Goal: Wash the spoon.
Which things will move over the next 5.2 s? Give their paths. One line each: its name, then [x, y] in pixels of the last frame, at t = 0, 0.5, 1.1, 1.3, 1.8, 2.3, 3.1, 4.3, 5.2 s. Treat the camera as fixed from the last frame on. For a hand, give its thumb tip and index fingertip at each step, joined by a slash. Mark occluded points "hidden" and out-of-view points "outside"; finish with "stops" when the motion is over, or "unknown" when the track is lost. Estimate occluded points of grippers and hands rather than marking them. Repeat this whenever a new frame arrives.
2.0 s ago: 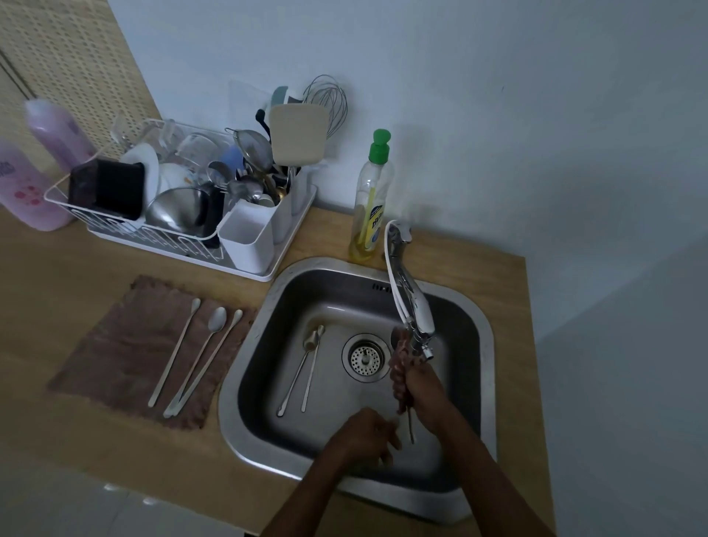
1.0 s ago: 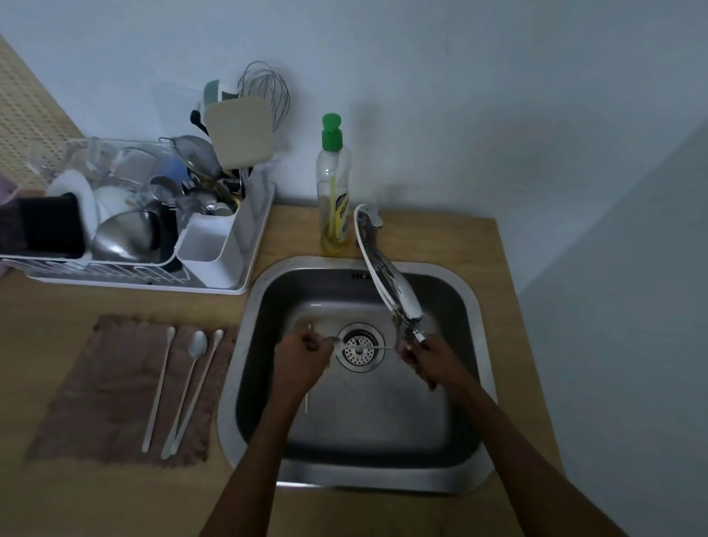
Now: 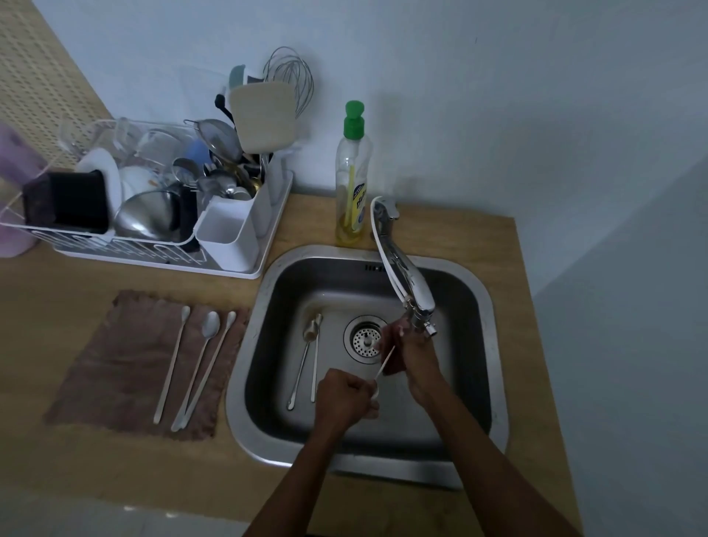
reddish-brown scouring pad: [392, 349] [401, 348] [398, 360] [400, 361] [415, 349] [425, 343] [405, 338] [412, 372] [403, 349]
long-handled steel spoon: [385, 362] [393, 366] [403, 349] [398, 349] [379, 332] [384, 348] [383, 352] [375, 368] [375, 360]
left hand: [374, 385]/[376, 399] [382, 385]/[384, 399] [369, 368]/[371, 373] [383, 302]/[386, 314] [349, 308]/[352, 310] [354, 348]/[361, 354] [367, 348]/[357, 357] [367, 364]/[363, 375] [365, 358]/[359, 371]
right hand: [400, 324]/[382, 336] [409, 325]/[390, 334] [399, 349]/[394, 359] [400, 352]/[405, 364] [415, 341]/[403, 353] [424, 332]/[417, 330] [411, 332]/[399, 346] [398, 361]/[397, 368] [403, 341]/[412, 327]

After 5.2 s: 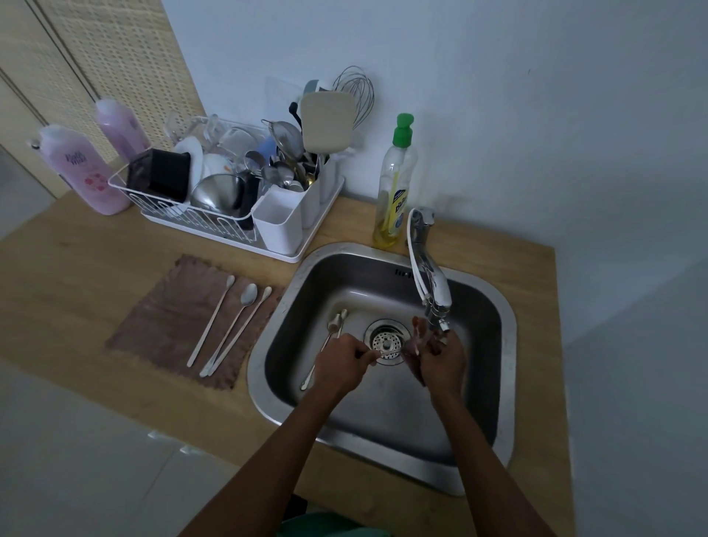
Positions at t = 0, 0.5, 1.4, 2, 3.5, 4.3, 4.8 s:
reddish-brown scouring pad: [417, 350] [413, 364] [352, 330] [362, 358] [408, 352] [425, 360] [429, 364]
long-handled steel spoon: [388, 353] [338, 344] [190, 312] [185, 317] stops
long-handled steel spoon: [321, 352] [321, 352] [321, 352] [321, 352] [394, 370] [387, 339] [394, 344]
left hand: [379, 349]/[371, 361] [329, 348]/[329, 356] [182, 322]/[168, 331] [317, 313]/[319, 313] [393, 371]/[387, 377] [381, 330]/[364, 344] [384, 330]/[367, 344]
right hand: [419, 342]/[429, 330] [412, 345]/[414, 341] [354, 322]/[346, 339] [377, 341]/[369, 346] [402, 344]/[397, 344] [413, 355]/[413, 344] [417, 341]/[415, 354]

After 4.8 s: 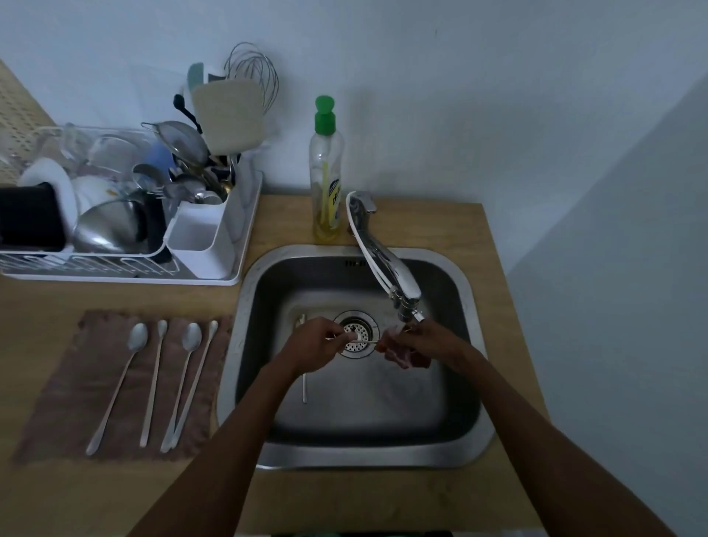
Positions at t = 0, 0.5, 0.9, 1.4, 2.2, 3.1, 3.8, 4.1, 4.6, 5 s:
reddish-brown scouring pad: [406, 350] [397, 341] [391, 340] [397, 337] [398, 346] [395, 341] [397, 343] [402, 338] [394, 346] [394, 352]
right hand: [390, 332]/[390, 344] [388, 335]/[388, 343] [388, 335]/[379, 337] [386, 325]/[381, 329] [392, 335]/[383, 333] [388, 325]/[383, 333] [389, 327]/[380, 333] [398, 324]/[388, 328] [390, 329]/[384, 328] [390, 334]/[382, 338]

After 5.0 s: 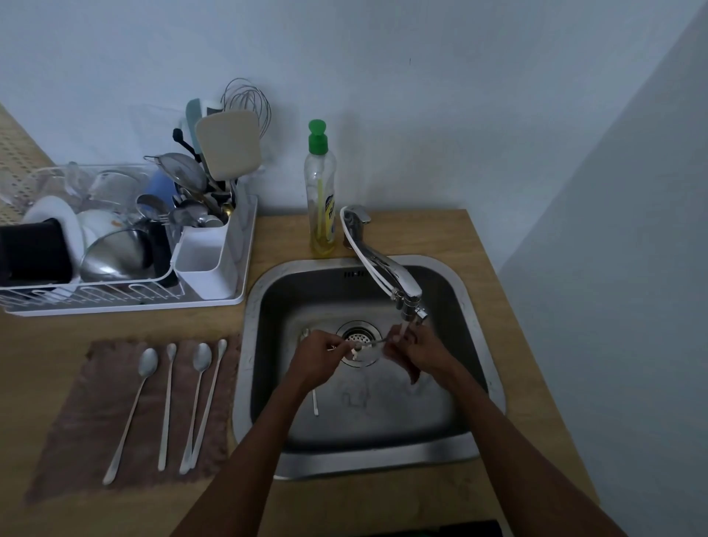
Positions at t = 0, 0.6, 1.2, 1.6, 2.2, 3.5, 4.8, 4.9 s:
reddish-brown scouring pad: [400, 353] [394, 357] [393, 350] [392, 345] [399, 346] [401, 338] [388, 358] [395, 368]
long-handled steel spoon: [370, 344] [384, 364] [388, 359] [390, 367] [411, 365] [377, 337] [383, 339] [379, 326]
left hand: [355, 341]/[355, 357] [365, 373]/[375, 394] [374, 376]/[385, 392] [388, 389]/[397, 409] [383, 320]/[384, 325] [336, 364]/[338, 369] [377, 306]/[378, 314] [371, 298]/[374, 303]
right hand: [394, 337]/[387, 341] [395, 333]/[386, 339] [391, 330]/[384, 335] [388, 327]/[381, 331] [396, 331]/[389, 349] [406, 318]/[392, 322] [385, 343]/[383, 353] [384, 345]/[383, 361]

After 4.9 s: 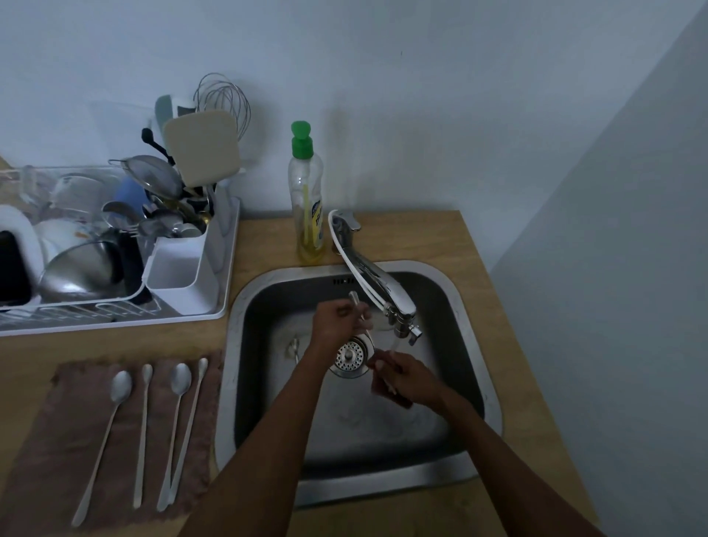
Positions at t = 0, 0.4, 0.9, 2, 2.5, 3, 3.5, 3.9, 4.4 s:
reddish-brown scouring pad: [388, 383] [404, 369] [388, 361] [392, 363] [388, 353] [382, 357] [390, 370] [381, 363] [389, 361]
long-handled steel spoon: [371, 340] [364, 346] [366, 366] [367, 380] [357, 375] [362, 375] [352, 383] [360, 378] [352, 369]
left hand: [363, 310]/[366, 316] [340, 335]/[344, 335] [345, 370]/[353, 388] [359, 394]/[366, 406] [339, 378]/[343, 391] [351, 388]/[361, 402] [337, 393]/[345, 404] [347, 390]/[356, 402] [334, 372]/[340, 382]
right hand: [377, 360]/[376, 375] [396, 351]/[391, 362] [387, 347]/[377, 345] [384, 355]/[379, 344] [383, 350]/[374, 346] [381, 346]/[377, 338] [390, 367]/[374, 362] [381, 356]/[375, 344] [387, 355]/[372, 353]

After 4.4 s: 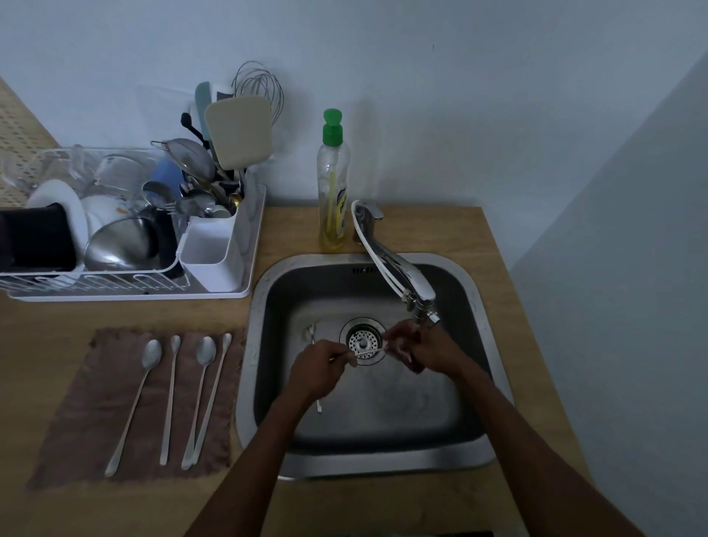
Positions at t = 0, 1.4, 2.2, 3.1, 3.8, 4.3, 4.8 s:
reddish-brown scouring pad: [404, 348] [422, 365] [426, 347] [347, 355] [394, 363] [399, 354] [391, 344]
long-handled steel spoon: [367, 353] [392, 337] [359, 328] [110, 413] stops
left hand: [350, 355]/[355, 365] [364, 308]/[361, 307] [354, 325]/[360, 324] [113, 406]/[109, 407] [307, 337]/[304, 341] [317, 375]/[308, 373] [319, 375]/[318, 379]
right hand: [402, 342]/[388, 339] [411, 351]/[405, 360] [422, 340]/[415, 363] [333, 353]/[333, 373] [405, 334]/[391, 344] [414, 333]/[402, 337] [406, 336]/[396, 334]

